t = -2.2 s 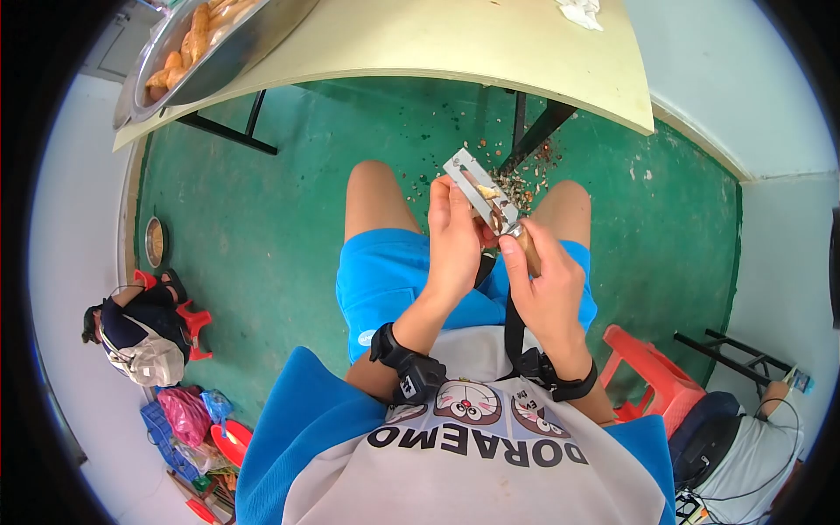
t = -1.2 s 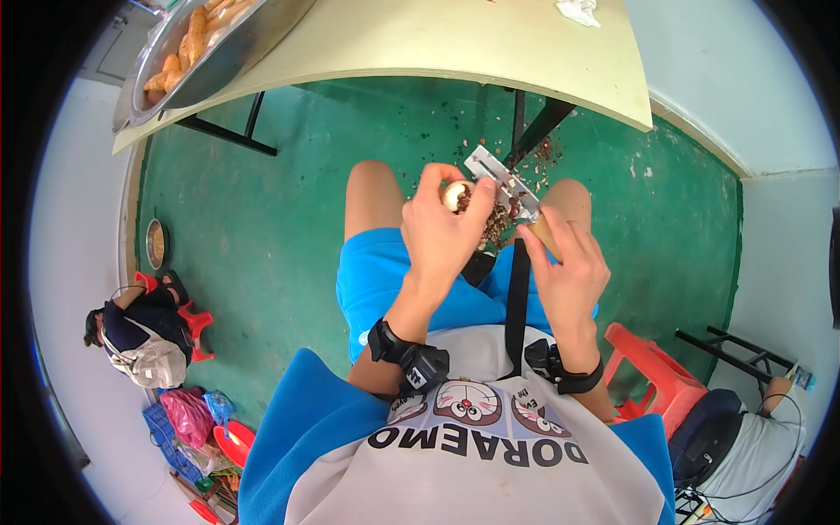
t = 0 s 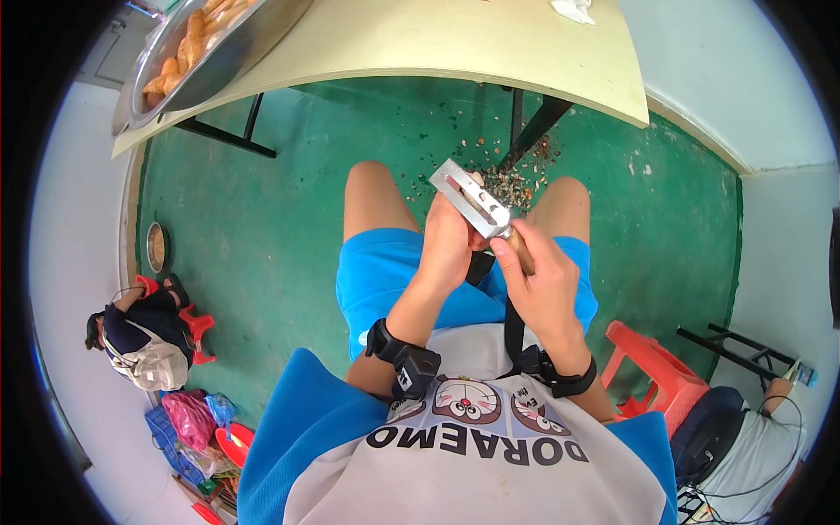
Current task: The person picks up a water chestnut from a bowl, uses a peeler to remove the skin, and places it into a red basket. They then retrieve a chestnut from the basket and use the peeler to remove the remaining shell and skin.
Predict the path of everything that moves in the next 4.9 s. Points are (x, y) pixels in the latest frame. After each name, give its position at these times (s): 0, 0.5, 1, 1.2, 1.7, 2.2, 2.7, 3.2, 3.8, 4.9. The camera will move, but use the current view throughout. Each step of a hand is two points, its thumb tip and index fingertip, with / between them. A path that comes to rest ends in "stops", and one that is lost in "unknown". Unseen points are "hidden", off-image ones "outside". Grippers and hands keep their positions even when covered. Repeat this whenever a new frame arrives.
metal peeler with wooden handle: (483, 214) (486, 206) (493, 208) (480, 218) (519, 190) (507, 200) (480, 214) (523, 186) (497, 205) (501, 189)
partly peeled water chestnut: hidden (462, 202) (456, 194) (462, 201) (478, 218) (470, 193) (479, 208) (490, 226) (465, 192) (453, 176)
left hand: (449, 173)/(483, 187) (432, 177)/(446, 185) (436, 160)/(466, 193) (434, 166)/(468, 187) (454, 184)/(472, 192) (452, 164)/(491, 189) (440, 173)/(469, 179) (459, 197)/(475, 202) (447, 165)/(483, 174) (437, 159)/(458, 163)
right hand: (497, 244)/(517, 221) (498, 236)/(506, 234) (503, 237)/(514, 226) (494, 247)/(510, 229) (525, 218)/(531, 222) (521, 230)/(529, 221) (492, 244)/(509, 228) (531, 208)/(534, 219) (507, 235)/(521, 220) (510, 216)/(520, 211)

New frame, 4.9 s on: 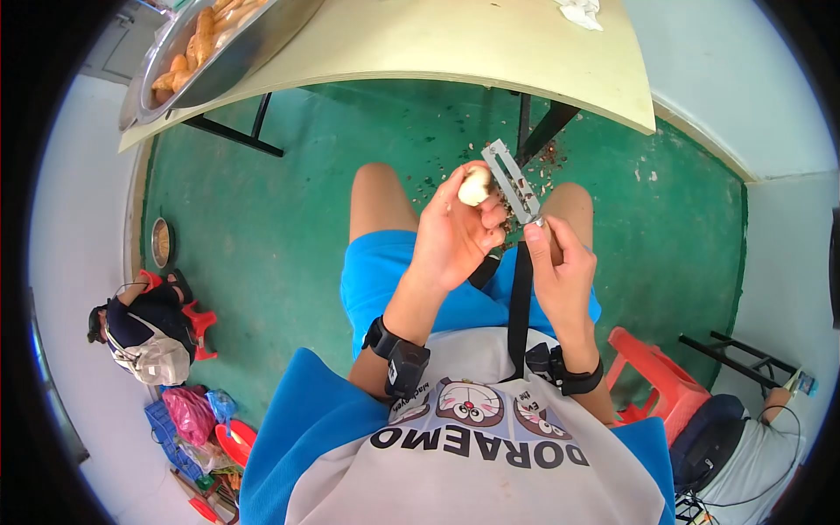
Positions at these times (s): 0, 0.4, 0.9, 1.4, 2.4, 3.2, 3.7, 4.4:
metal peeler with wooden handle: (521, 201) (504, 220) (502, 234) (508, 237) (492, 230) (525, 210) (516, 213) (500, 223)
partly peeled water chestnut: (475, 186) (473, 203) (478, 215) (484, 227) hidden (477, 208) stops
left hand: (459, 169)/(480, 174) (450, 169)/(496, 183) (445, 181)/(482, 194) (452, 196)/(480, 213) (443, 181)/(484, 194) (450, 180)/(486, 200) (451, 189)/(476, 199) (437, 177)/(491, 185)
right hand: (530, 229)/(538, 223) (515, 248)/(531, 230) (512, 265)/(529, 244) (521, 265)/(534, 254) (503, 261)/(522, 242) (538, 239)/(545, 233) (526, 244)/(537, 233) (512, 254)/(525, 240)

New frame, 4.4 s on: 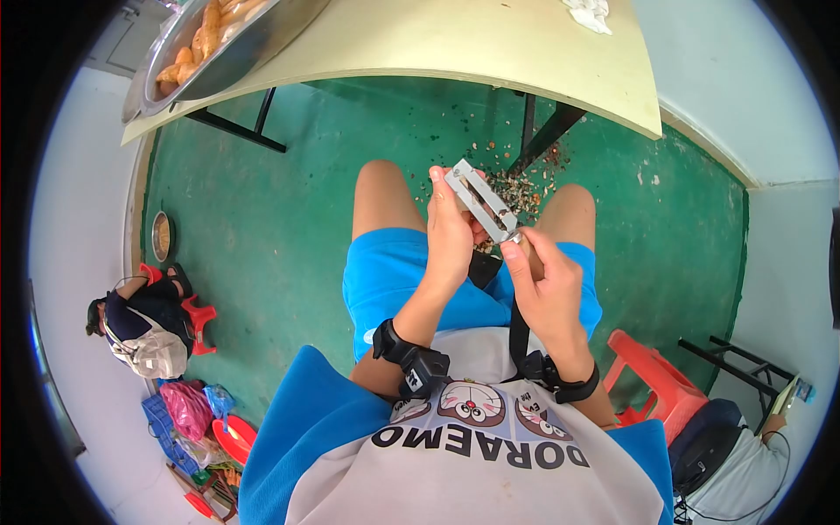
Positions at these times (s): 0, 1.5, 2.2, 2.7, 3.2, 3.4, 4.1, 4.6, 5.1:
metal peeler with wooden handle: (493, 217) (492, 222) (483, 224) (526, 195) (487, 217) (485, 218) (474, 227) (471, 222) (519, 194)
partly peeled water chestnut: (466, 201) hidden hidden (476, 219) (446, 193) (446, 195) (452, 186) (455, 189) (467, 214)
left hand: (431, 169)/(486, 179) (426, 157)/(479, 184) (422, 168)/(466, 186) (438, 183)/(473, 195) (433, 163)/(463, 180) (435, 162)/(462, 180) (419, 158)/(472, 180) (418, 168)/(473, 193) (428, 186)/(475, 209)
right hand: (506, 247)/(519, 234) (502, 252)/(520, 236) (494, 257)/(513, 236) (532, 221)/(536, 225) (500, 247)/(518, 231) (497, 247)/(513, 233) (486, 255)/(503, 236) (483, 255)/(500, 235) (523, 221)/(529, 227)

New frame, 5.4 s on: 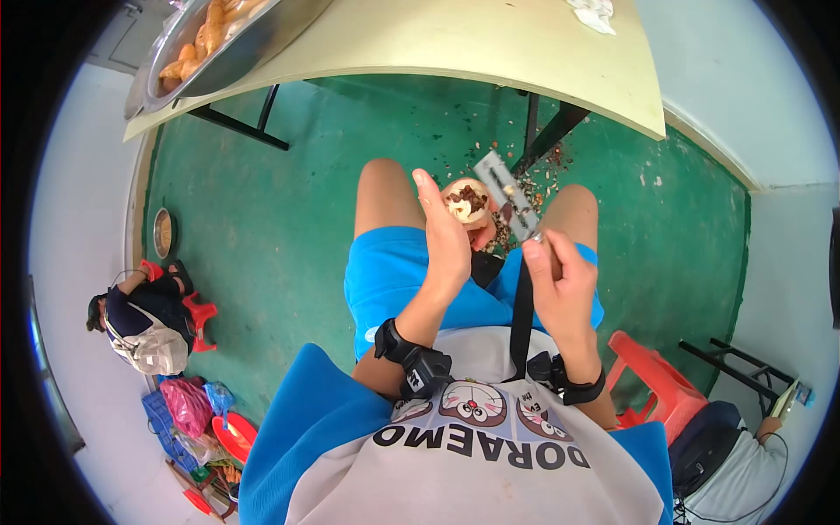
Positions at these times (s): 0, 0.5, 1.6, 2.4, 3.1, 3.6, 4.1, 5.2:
metal peeler with wooden handle: (518, 213) (486, 225) (491, 212) (538, 216) (561, 211) (573, 209) (572, 205) (509, 228)
partly peeled water chestnut: (466, 202) (468, 197) (464, 211) (486, 208) (493, 208) (506, 207) (512, 208) (479, 213)
left hand: (422, 170)/(487, 206) (430, 174)/(480, 194) (436, 184)/(466, 198) (463, 179)/(505, 199) (524, 198)/(506, 192) (508, 187)/(509, 184) (498, 176)/(527, 191) (438, 169)/(505, 208)
right hand: (526, 246)/(537, 235) (494, 256)/(515, 237) (501, 241)/(514, 239) (545, 248)/(561, 237) (564, 238)/(587, 227) (571, 237)/(591, 227) (541, 244)/(570, 230) (516, 259)/(531, 243)

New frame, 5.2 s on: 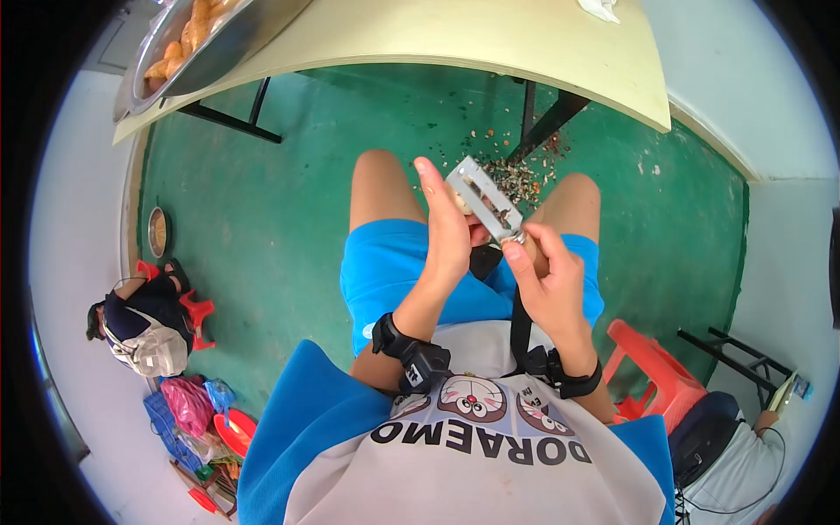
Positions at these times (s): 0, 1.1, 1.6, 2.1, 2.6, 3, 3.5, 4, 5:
metal peeler with wooden handle: (497, 215) (600, 186) (581, 181) (508, 210) (562, 185) (503, 219) (491, 221) (495, 214) (494, 206)
partly peeled water chestnut: (465, 199) (495, 202) (513, 204) (480, 192) (486, 197) (467, 197) (476, 187) (479, 202) (482, 198)
left hand: (421, 156)/(492, 194) (475, 162)/(513, 208) (495, 169)/(529, 198) (453, 162)/(493, 178) (461, 160)/(487, 186) (439, 154)/(488, 177) (438, 172)/(474, 182) (448, 176)/(462, 185) (453, 174)/(467, 185)
right hand: (505, 247)/(521, 231) (560, 211)/(564, 203) (538, 213)/(541, 207) (513, 243)/(525, 230) (564, 216)/(546, 229) (514, 251)/(527, 232) (499, 255)/(514, 238) (500, 244)/(512, 240) (500, 232)/(504, 254)

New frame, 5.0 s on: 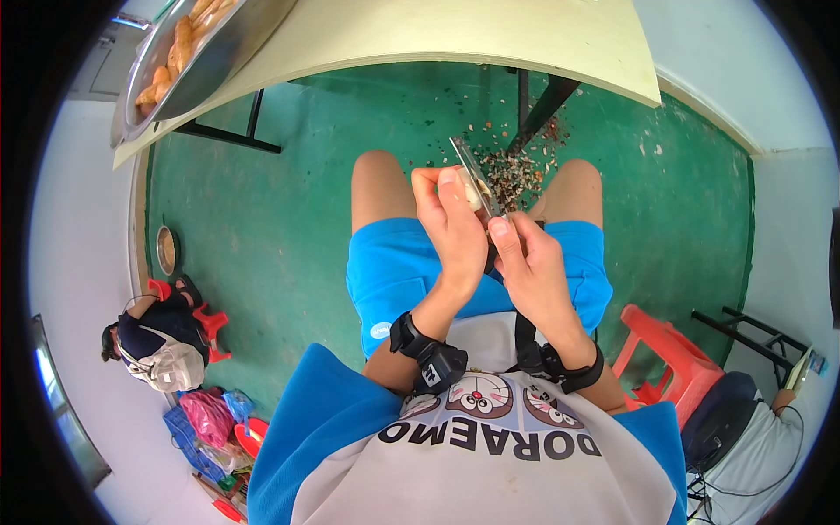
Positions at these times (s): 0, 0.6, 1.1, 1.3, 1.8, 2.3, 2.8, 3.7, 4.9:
metal peeler with wooden handle: (487, 197) (537, 174) (513, 194) (506, 202) (492, 212) (492, 203) (527, 196) (491, 215) (490, 202)
left hand: (441, 169)/(458, 179) (451, 164)/(474, 181) (430, 149)/(478, 184) (436, 150)/(484, 185) (434, 159)/(479, 185) (438, 162)/(454, 178) (443, 158)/(481, 174) (434, 177)/(466, 177) (442, 165)/(474, 182)
right hand: (494, 223)/(502, 245) (542, 193)/(534, 219) (520, 223)/(528, 223) (514, 231)/(526, 224) (502, 240)/(522, 233) (499, 230)/(516, 236) (532, 224)/(542, 220) (502, 247)/(518, 239) (507, 233)/(518, 232)

